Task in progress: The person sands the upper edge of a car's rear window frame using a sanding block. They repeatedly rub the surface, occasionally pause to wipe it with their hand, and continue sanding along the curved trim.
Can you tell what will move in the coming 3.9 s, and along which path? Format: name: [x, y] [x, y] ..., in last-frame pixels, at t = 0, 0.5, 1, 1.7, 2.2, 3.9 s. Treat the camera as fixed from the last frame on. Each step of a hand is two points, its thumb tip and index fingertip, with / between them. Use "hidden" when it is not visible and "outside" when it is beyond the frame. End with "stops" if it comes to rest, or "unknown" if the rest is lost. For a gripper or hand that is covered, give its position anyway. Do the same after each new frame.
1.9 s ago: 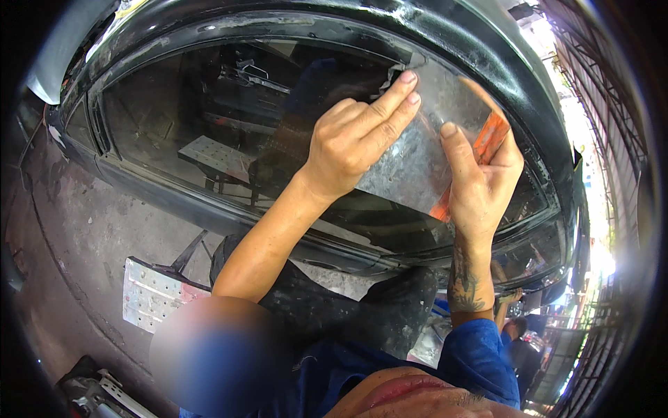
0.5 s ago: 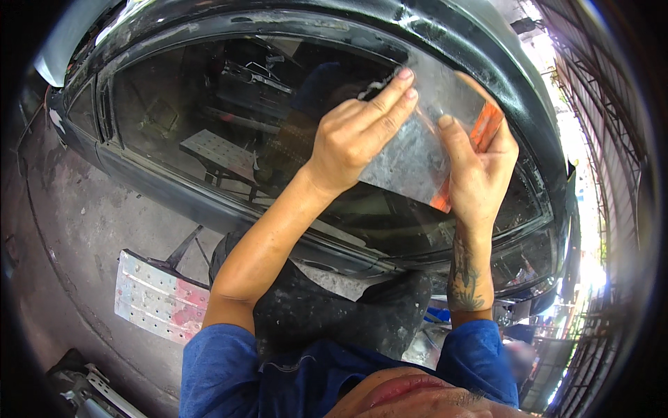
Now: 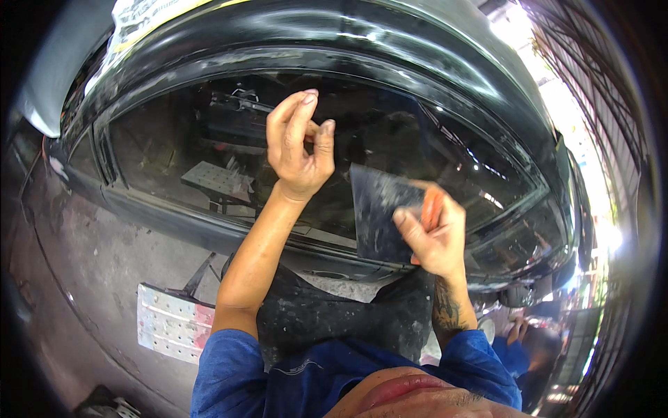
metal scraper with orange handle: [391, 216] [410, 309] [406, 310] [463, 176] [463, 165] [453, 166]
left hand: [326, 120]/[309, 92] [361, 106]/[365, 78] [490, 211]/[498, 171] [428, 166]/[454, 157] [440, 154]/[462, 137] [433, 152]/[453, 135]
right hand: [397, 215]/[400, 190] [405, 317]/[411, 313] [397, 313]/[406, 312] [478, 166]/[481, 141] [476, 155]/[478, 141] [467, 148]/[466, 133]

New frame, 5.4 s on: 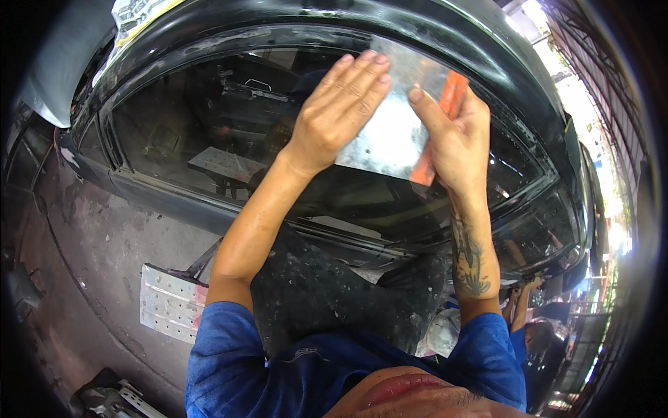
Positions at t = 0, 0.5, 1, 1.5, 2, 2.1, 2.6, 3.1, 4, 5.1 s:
metal scraper with orange handle: [400, 113] [369, 103] [348, 98] [334, 98] [330, 96] [314, 94] [343, 106] [330, 101] [322, 98] [309, 90]
left hand: [372, 101]/[390, 75] [344, 91]/[355, 64] [326, 90]/[338, 61] [313, 91]/[319, 61] [309, 93]/[311, 59] [298, 91]/[293, 57] [319, 98]/[328, 70] [315, 95]/[319, 67] [304, 93]/[309, 64] [291, 90]/[287, 57]
right hand: [413, 90]/[412, 76] [385, 83]/[385, 74] [361, 73]/[362, 64] [344, 71]/[345, 61] [335, 67]/[334, 58] [323, 67]/[324, 59] [353, 79]/[353, 68] [345, 79]/[348, 69] [330, 73]/[332, 66] [312, 58]/[316, 57]

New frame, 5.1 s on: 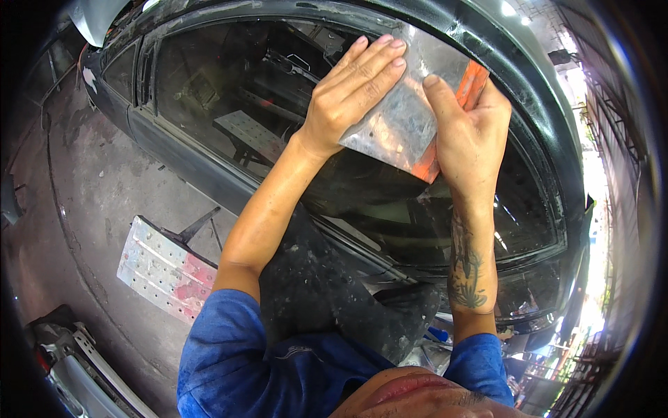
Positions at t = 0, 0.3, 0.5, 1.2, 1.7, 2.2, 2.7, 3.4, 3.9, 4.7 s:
metal scraper with orange handle: [412, 103] [406, 106] [404, 106] [397, 114] [393, 103] [419, 148] [387, 295] [403, 344] [404, 360] [365, 288]
left hand: [391, 95]/[402, 61] [389, 100]/[399, 64] [386, 95]/[395, 61] [376, 102]/[392, 76] [373, 92]/[388, 62] [369, 110]/[370, 64] outside [520, 40]/[495, 17] [515, 60]/[490, 40] [483, 37]/[470, 23]
right hand: [432, 76]/[431, 75] [429, 76]/[430, 71] [426, 74]/[423, 72] [420, 93]/[421, 82] [417, 69]/[422, 66] [443, 132]/[446, 136] [404, 309]/[401, 297] [401, 351]/[400, 353] [409, 356]/[409, 362] [367, 282]/[372, 292]

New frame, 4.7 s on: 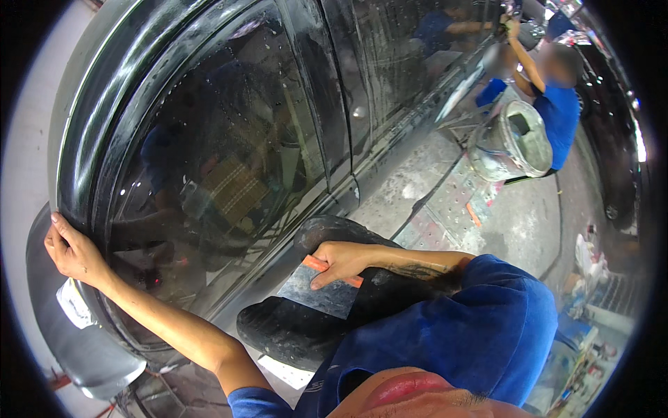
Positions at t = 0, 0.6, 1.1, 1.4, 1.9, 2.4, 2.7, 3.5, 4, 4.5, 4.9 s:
metal scraper with orange handle: [322, 288] [319, 291] [338, 286] [323, 311] [250, 330] [173, 299] [149, 321] [133, 330] stops
left hand: [56, 214]/[56, 214] [51, 242]/[50, 234] [50, 227]/[48, 225] unknown
right hand: [315, 287]/[334, 275] [314, 291]/[321, 285] [332, 282]/[338, 271] [322, 310]/[324, 295] [233, 335]/[213, 279] [155, 306]/[129, 260] [132, 322]/[105, 301] [119, 329]/[98, 321] stops

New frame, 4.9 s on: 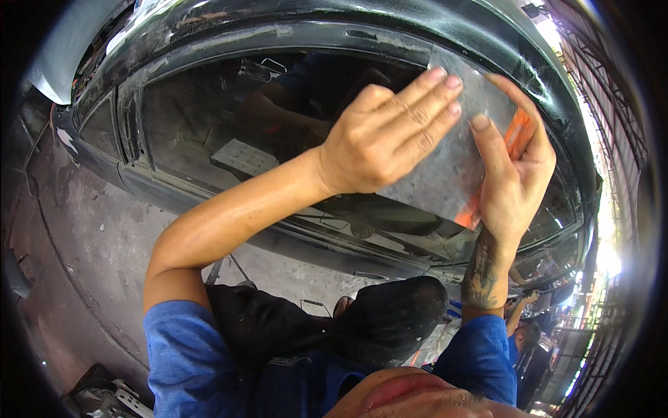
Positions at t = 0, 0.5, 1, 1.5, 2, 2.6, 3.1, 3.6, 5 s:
metal scraper with orange handle: [456, 140] [452, 136] [446, 136] [443, 135] [434, 133] [430, 129] [423, 129] [417, 129] [391, 139]
left hand: [429, 127]/[453, 106] [426, 129]/[449, 108] [419, 124]/[443, 102] [417, 122]/[439, 100] [408, 119]/[430, 94] [397, 117]/[421, 94] [393, 119]/[417, 94] [389, 116]/[411, 92] [336, 127]/[353, 105]
right hand: [477, 117]/[488, 81] [477, 115]/[489, 79] [475, 111]/[483, 73] [469, 103]/[477, 67] [465, 102]/[470, 65] [454, 100]/[459, 63] [447, 93]/[453, 56] [441, 92]/[447, 58] [408, 102]/[407, 84]

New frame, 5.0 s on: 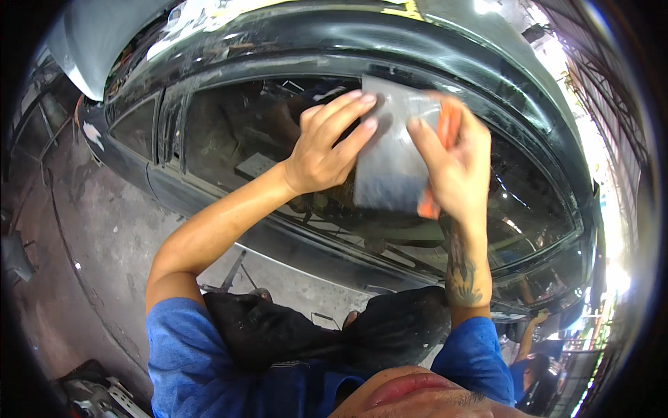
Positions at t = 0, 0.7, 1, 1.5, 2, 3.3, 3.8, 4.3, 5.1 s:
metal scraper with orange handle: [403, 146] [443, 289] [464, 318] [462, 169] [458, 151] [370, 122] [365, 120] [360, 116] [346, 115]
left hand: [359, 137]/[374, 117] [470, 175]/[494, 123] [360, 126]/[352, 68] [437, 159]/[464, 145] [433, 142]/[453, 122] [347, 117]/[358, 88] [346, 113]/[353, 86] [341, 113]/[349, 85] [329, 111]/[333, 83]
right hand: [415, 116]/[415, 102] [437, 296]/[444, 290] [466, 312]/[470, 301] [487, 151]/[488, 134] [475, 125]/[482, 113] [384, 89]/[392, 77] [377, 80]/[385, 70] [371, 78]/[381, 67] [352, 73]/[360, 64]

